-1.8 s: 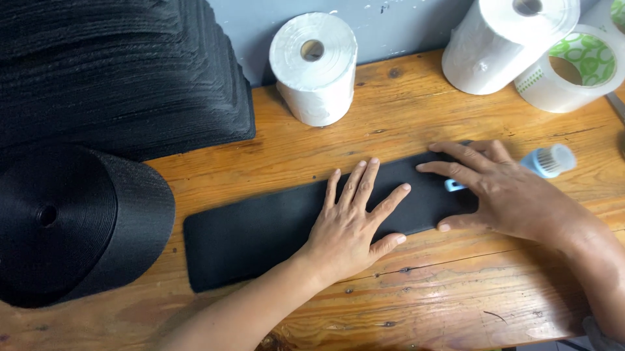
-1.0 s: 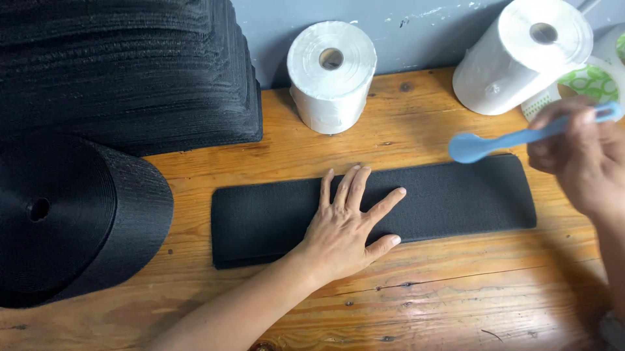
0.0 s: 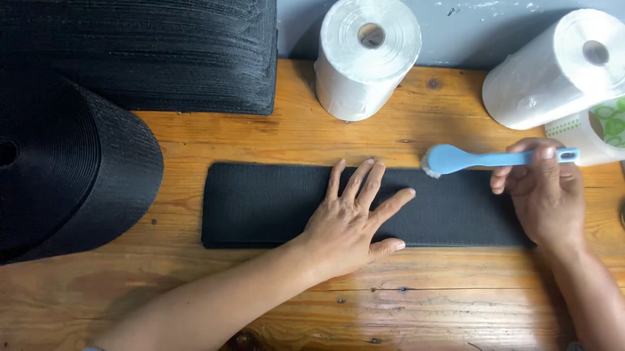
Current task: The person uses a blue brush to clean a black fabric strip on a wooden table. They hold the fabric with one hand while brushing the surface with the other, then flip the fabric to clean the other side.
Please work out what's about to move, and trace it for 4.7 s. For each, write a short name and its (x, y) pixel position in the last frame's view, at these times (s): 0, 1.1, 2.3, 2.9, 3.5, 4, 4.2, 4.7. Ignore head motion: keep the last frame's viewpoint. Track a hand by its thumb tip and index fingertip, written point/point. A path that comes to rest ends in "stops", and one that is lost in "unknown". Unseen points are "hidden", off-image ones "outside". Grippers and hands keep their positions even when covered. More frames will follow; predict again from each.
blue brush: (491, 160) (475, 181) (474, 181) (454, 202) (457, 196) (475, 169) (478, 169) (472, 174)
black fabric strip: (371, 206) (371, 206) (371, 206) (371, 206) (371, 206) (387, 214) (393, 212) (385, 212)
left hand: (402, 245)/(413, 190) (406, 254)/(410, 171) (405, 254)/(410, 169) (404, 254)/(410, 168) (405, 252)/(411, 170) (405, 246)/(417, 180) (359, 254)/(375, 181) (241, 200)/(216, 153)
right hand: (547, 147)/(514, 152) (525, 171)/(491, 176) (527, 165)/(488, 169) (497, 184)/(459, 196) (504, 175)/(468, 184) (522, 144)/(489, 156) (524, 145)/(491, 158) (514, 146)/(487, 161)

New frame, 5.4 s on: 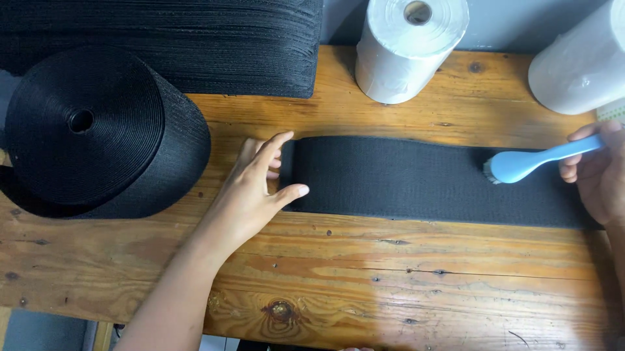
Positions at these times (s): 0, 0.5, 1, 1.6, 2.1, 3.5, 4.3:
blue brush: (547, 156) (552, 153) (547, 156) (543, 158) (541, 156) (516, 153) (525, 142)
black fabric strip: (449, 182) (452, 183) (453, 182) (449, 186) (462, 187) stops
left hand: (303, 191)/(291, 136) (331, 228)/(326, 140) (316, 219)/(335, 148) (309, 226)/(321, 140) (411, 244)/(408, 156) (408, 222)/(418, 166) (410, 220)/(417, 163)
right hand: (601, 124)/(576, 141) (604, 121)/(575, 139) (602, 121)/(568, 141) (593, 125)/(563, 142) (590, 123)/(555, 142) (572, 138)/(530, 144) (586, 130)/(542, 135)

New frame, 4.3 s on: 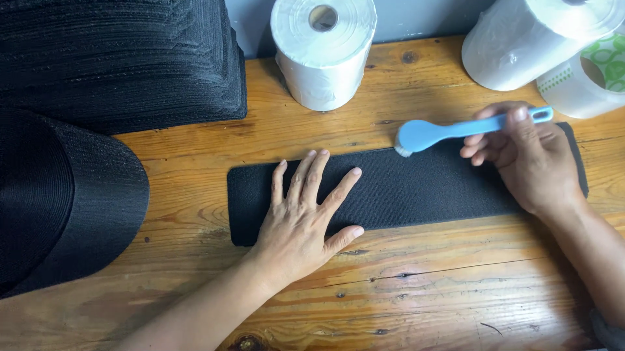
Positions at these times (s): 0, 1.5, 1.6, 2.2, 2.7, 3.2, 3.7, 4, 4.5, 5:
blue brush: (464, 129) (493, 128) (524, 132) (471, 132) (545, 125) (506, 118) (503, 116) (513, 117) (495, 122) (500, 120)
black fabric strip: (407, 185) (392, 190) (393, 189) (334, 206) (336, 201) (350, 202) (344, 206) (340, 205) (346, 204) (346, 206)
left hand: (363, 228)/(358, 170) (345, 234)/(350, 174) (346, 232)/(351, 172) (367, 241)/(363, 174) (365, 235)/(365, 177) (389, 238)/(395, 185) (445, 236)/(463, 180) (448, 235)/(462, 176) (445, 237)/(469, 183) (455, 236)/(473, 183)
right hand: (517, 110)/(480, 119) (544, 92)/(509, 113) (577, 91)/(549, 110) (528, 107)/(489, 117) (597, 72)/(565, 105) (572, 88)/(548, 103) (570, 89)/(529, 103) (583, 85)/(547, 101) (559, 91)/(518, 106) (559, 89)/(526, 104)

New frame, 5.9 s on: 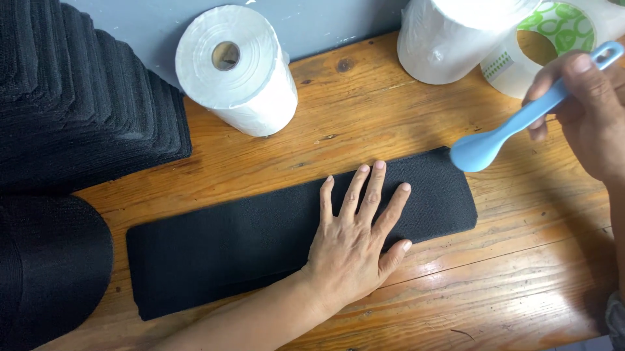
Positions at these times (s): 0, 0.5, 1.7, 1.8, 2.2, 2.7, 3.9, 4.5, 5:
blue brush: (527, 115) (473, 165) (500, 119) (502, 117) (492, 124) (466, 127) (436, 183) (424, 140) (428, 142)
left hand: (409, 244)/(408, 185) (404, 241)/(409, 187) (379, 240)/(391, 192) (381, 238)/(393, 191) (389, 239)/(398, 190) (390, 238)/(395, 188) (395, 252)/(379, 158) (398, 250)/(377, 156) (305, 267)/(303, 214)
right hand: (573, 60)/(533, 93) (481, 113)/(468, 150) (541, 70)/(506, 103) (544, 63)/(509, 98) (534, 78)/(495, 106) (506, 87)/(471, 111) (445, 143)/(437, 174) (458, 110)/(431, 126) (464, 114)/(436, 129)

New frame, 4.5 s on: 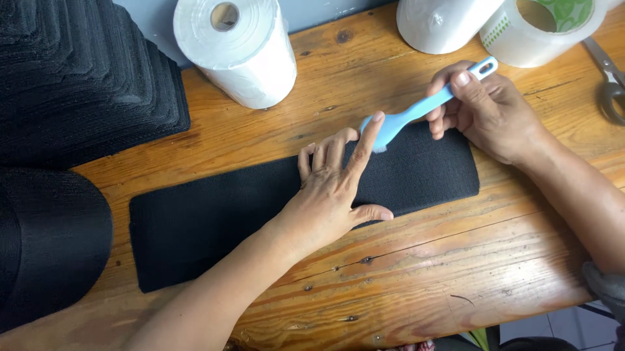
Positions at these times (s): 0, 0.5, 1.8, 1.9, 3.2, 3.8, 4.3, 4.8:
blue brush: (422, 108) (426, 111) (436, 130) (438, 109) (493, 129) (485, 125) (495, 125) (499, 111)
black fabric strip: (306, 201) (312, 197) (308, 202) (307, 201) (304, 199) (303, 198) (310, 195) (320, 190)
left hand: (397, 219)/(375, 121) (304, 236)/(302, 183) (305, 245)/(305, 191) (305, 244)/(305, 191) (308, 240)/(290, 178) (308, 241)/(290, 179) (304, 242)/(297, 185) (304, 238)/(294, 184)
right hand: (456, 75)/(429, 94) (462, 79)/(435, 98) (468, 91)/(445, 113) (474, 79)/(448, 98) (428, 217)/(393, 136) (428, 204)/(388, 129) (433, 198)/(397, 141) (441, 149)/(442, 96)

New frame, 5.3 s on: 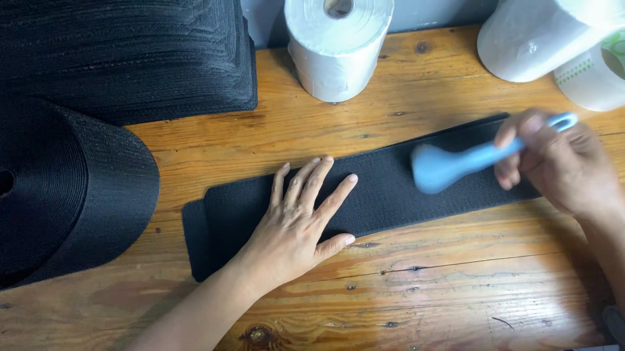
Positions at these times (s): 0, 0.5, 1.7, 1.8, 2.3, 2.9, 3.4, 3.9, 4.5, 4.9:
blue brush: (483, 156) (461, 172) (449, 139) (440, 171) (437, 144) (437, 148) (437, 149) (461, 128) (454, 131) (454, 132)
black fabric strip: (376, 191) (376, 191) (376, 191) (376, 191) (376, 191) (385, 191) (386, 189) (419, 179) stops
left hand: (351, 238)/(354, 179) (352, 237)/(355, 179) (353, 237)/(355, 178) (353, 236)/(355, 179) (353, 237)/(355, 175) (247, 236)/(204, 183) (247, 232)/(182, 190) (272, 224)/(240, 185) (288, 249)/(280, 186) (309, 255)/(306, 196)
right hand: (528, 122)/(504, 148) (502, 145)/(480, 161) (495, 123)/(461, 130) (474, 151)/(444, 170) (479, 127)/(449, 134) (478, 135)/(447, 143) (479, 136)/(448, 145) (504, 104)/(475, 119) (497, 109)/(470, 120) (498, 108)/(470, 119)

